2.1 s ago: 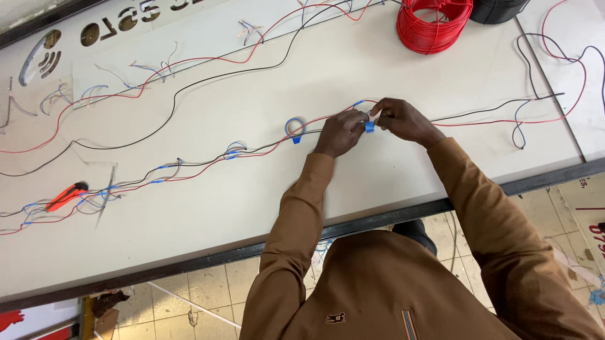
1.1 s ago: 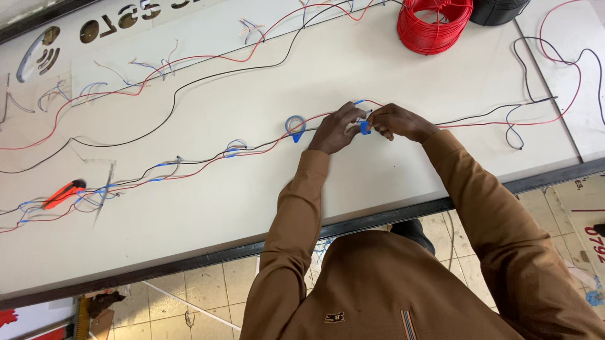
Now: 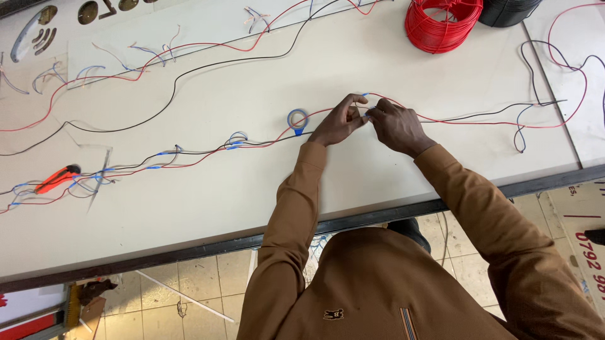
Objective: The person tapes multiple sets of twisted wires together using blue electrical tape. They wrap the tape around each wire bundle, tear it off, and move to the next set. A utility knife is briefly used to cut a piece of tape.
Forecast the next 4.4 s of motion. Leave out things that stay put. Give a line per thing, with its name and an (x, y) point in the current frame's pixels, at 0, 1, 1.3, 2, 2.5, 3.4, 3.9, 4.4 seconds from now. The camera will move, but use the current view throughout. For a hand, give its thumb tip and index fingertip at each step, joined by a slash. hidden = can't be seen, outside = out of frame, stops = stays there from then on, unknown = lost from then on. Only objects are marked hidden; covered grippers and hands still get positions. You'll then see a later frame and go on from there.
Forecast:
left hand: (364, 120)/(366, 104) (362, 119)/(362, 122) (365, 116)/(366, 116) (363, 120)/(369, 118) (359, 114)/(369, 119) (369, 121)/(372, 119) (362, 118)/(372, 122) (368, 123)/(374, 114)
right hand: (373, 117)/(373, 117) (366, 108)/(365, 109) (370, 106)/(368, 108) (379, 110)/(377, 104) (365, 118)/(367, 118) (378, 115)/(373, 118) (370, 122)/(373, 119) (375, 120)/(371, 122)

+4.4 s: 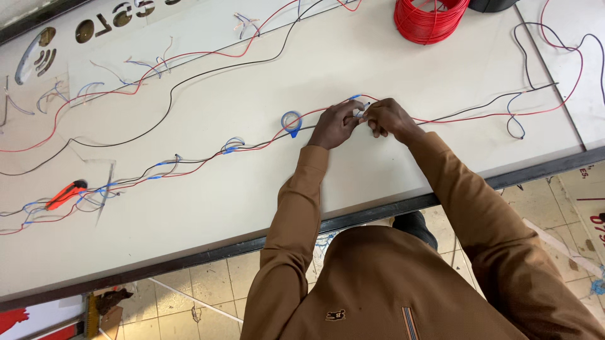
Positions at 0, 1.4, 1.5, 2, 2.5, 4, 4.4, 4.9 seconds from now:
blue electrical tape roll: (291, 121) (290, 122) (292, 123) (348, 101) (388, 107) (494, 107) (509, 76) (471, 59)
red and black wire bundle with taped splices: (311, 123) (310, 125) (311, 125) (331, 118) stops
short piece of blue tape: (360, 114) (352, 113) (353, 113) hidden hidden (499, 79) stops
left hand: (360, 119)/(365, 111) (290, 125)/(285, 115) (287, 122)/(286, 117) (341, 94)/(343, 91) (371, 108)/(373, 104) (346, 90)/(351, 92) (333, 88)/(339, 91) (331, 82)/(334, 83)
right hand: (368, 116)/(364, 119) (364, 118)/(359, 112) (366, 117)/(361, 114) (345, 106)/(348, 85) (384, 112)/(391, 102) (498, 102)/(497, 119) (491, 85)/(504, 79) (454, 61)/(468, 58)

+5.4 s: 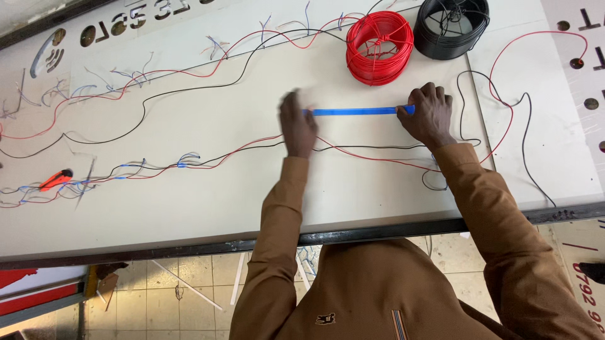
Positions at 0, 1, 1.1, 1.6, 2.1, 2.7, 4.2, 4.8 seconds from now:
blue electrical tape roll: (408, 110) (407, 96) (409, 98) (440, 91) stops
orange utility knife: (56, 179) (56, 179) (56, 179) (56, 179) (56, 179) (281, 80) (331, 105) (345, 112)
left hand: (309, 110)/(298, 89) (422, 131)/(403, 104) (404, 127)/(377, 106) (327, 104)/(313, 94) (325, 127)/(332, 116) (312, 110)/(303, 103) (324, 125)/(322, 117) (320, 126)/(320, 126)
right hand: (400, 109)/(414, 106) (403, 105)/(410, 88) (407, 111)/(417, 83) (375, 138)/(375, 119) (335, 147)/(332, 139) (307, 92)/(298, 86) (342, 123)/(349, 103) (353, 126)/(355, 116)

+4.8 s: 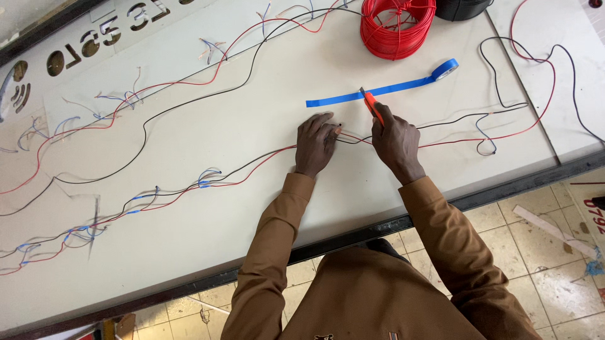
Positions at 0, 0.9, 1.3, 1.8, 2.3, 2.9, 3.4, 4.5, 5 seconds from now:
orange utility knife: (373, 107) (438, 102) (446, 110) (354, 62) (362, 61) stops
strip of blue tape: (333, 100) (333, 100) (333, 100) (333, 100) (330, 109) (332, 106) (346, 116) (535, 143) (594, 124)
left hand: (340, 127)/(337, 128) (359, 117)/(352, 111) (356, 112)/(356, 106) (312, 112)/(305, 100) (314, 110)/(310, 104) (315, 104)/(314, 105) (333, 105)/(333, 105) (486, 128)/(483, 134) (491, 108)/(476, 79)
right hand: (375, 120)/(374, 109) (435, 114)/(438, 99) (446, 125)/(445, 108) (368, 93)/(360, 59) (351, 117)/(345, 96) (351, 113)/(343, 97) (338, 117)/(339, 102) (487, 133)/(479, 131) (533, 111)/(528, 117)

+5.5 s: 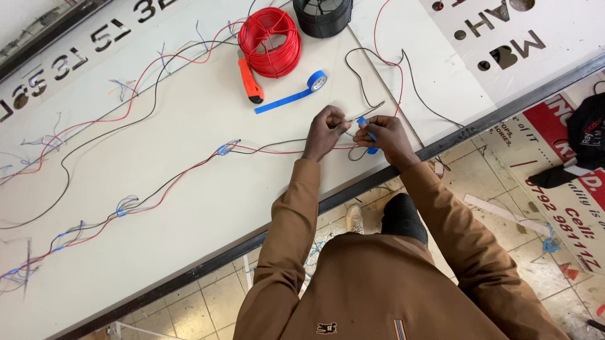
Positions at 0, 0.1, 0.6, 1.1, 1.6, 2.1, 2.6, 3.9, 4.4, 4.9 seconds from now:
strip of blue tape: (369, 135) (369, 135) (361, 131) (362, 133) (366, 136) (355, 117) (355, 108) (360, 110) (365, 110) (358, 128)
left hand: (350, 123)/(345, 116) (348, 126)/(346, 121) (350, 119)/(351, 117) (349, 119)/(353, 112) (350, 126)/(354, 128) (351, 122)/(353, 120) (350, 121)/(352, 113) (350, 121)/(359, 121) (350, 124)/(358, 120) (351, 125)/(359, 129)
right hand: (361, 126)/(359, 127) (362, 126)/(359, 126) (354, 123)/(355, 120) (353, 123)/(353, 122) (356, 113)/(355, 122) (361, 106)/(363, 116) (357, 110)/(355, 108) (364, 106)/(361, 106) (371, 106)/(371, 85) (372, 111)/(366, 87)

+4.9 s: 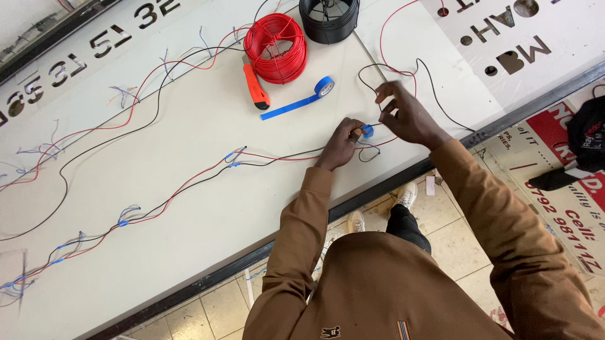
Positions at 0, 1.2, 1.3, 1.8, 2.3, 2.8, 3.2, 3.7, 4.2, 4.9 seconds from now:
strip of blue tape: (367, 131) (372, 111) (370, 108) (372, 129) (368, 108) (371, 131) (372, 129) (367, 116) (374, 130) hidden
left hand: (360, 129)/(368, 132) (363, 123)/(375, 112) (360, 126)/(373, 120) (361, 124)/(371, 125) (360, 129)/(373, 126) (368, 126)/(372, 126) (365, 122)/(370, 121) (372, 125)/(371, 126) (370, 132)/(373, 121) (369, 126)/(365, 107)
right hand: (383, 114)/(377, 89) (378, 109)/(376, 114) (374, 110)/(373, 114) (377, 118)/(369, 101) (371, 108)/(370, 113) (382, 131)/(372, 104) (374, 123)/(373, 121) (374, 114)/(372, 101) (379, 123)/(374, 112) (376, 126)/(376, 127)

